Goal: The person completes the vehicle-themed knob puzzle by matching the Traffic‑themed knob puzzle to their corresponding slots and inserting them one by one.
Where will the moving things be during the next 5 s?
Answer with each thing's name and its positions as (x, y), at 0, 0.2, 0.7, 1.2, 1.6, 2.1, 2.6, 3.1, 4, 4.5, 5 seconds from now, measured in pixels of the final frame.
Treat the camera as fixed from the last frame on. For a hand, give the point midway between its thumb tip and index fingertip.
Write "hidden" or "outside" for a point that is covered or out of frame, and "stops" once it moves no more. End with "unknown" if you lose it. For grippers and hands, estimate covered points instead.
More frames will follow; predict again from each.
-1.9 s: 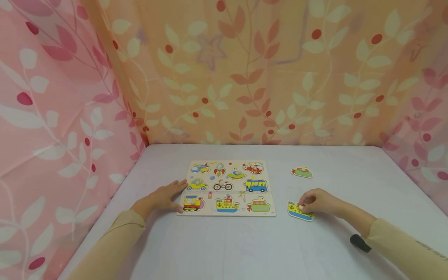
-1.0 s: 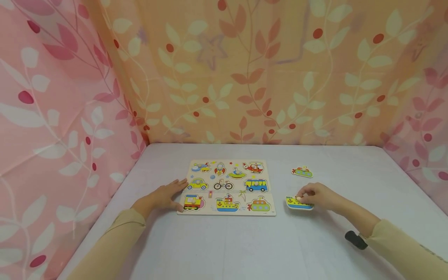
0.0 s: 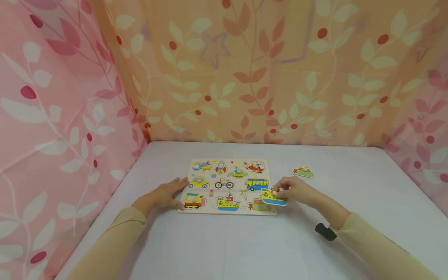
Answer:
yellow and blue ship puzzle piece: (274, 198) (270, 198) (259, 197) (250, 198) (242, 200) (237, 202) (231, 203) (228, 204) stops
right hand: (272, 194) (267, 194) (258, 194) (248, 195) (240, 196) (234, 199) (228, 202) (225, 202) (274, 181) (297, 172) (308, 167)

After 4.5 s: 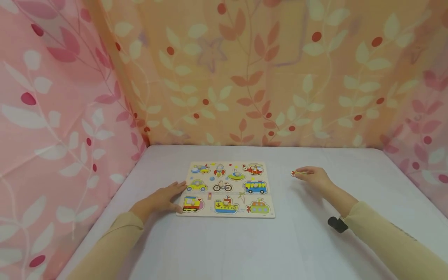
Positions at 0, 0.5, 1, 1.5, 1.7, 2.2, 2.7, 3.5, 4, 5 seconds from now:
green submarine puzzle piece: (302, 174) (302, 174) (302, 174) (302, 175) (302, 176) (302, 179) (299, 181) (292, 187) (287, 191) (276, 199)
right hand: (295, 174) (306, 169) (303, 172) (303, 174) (302, 175) (302, 178) (299, 180) (290, 186) (285, 191) (273, 198)

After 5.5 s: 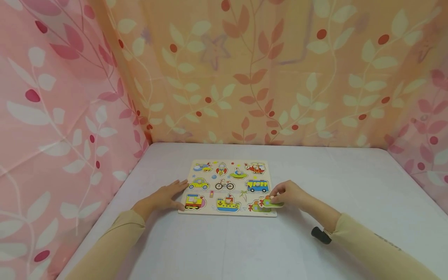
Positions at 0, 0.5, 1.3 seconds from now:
green submarine puzzle piece: (272, 202) (266, 205) (262, 205)
right hand: (270, 201) (263, 203) (259, 203)

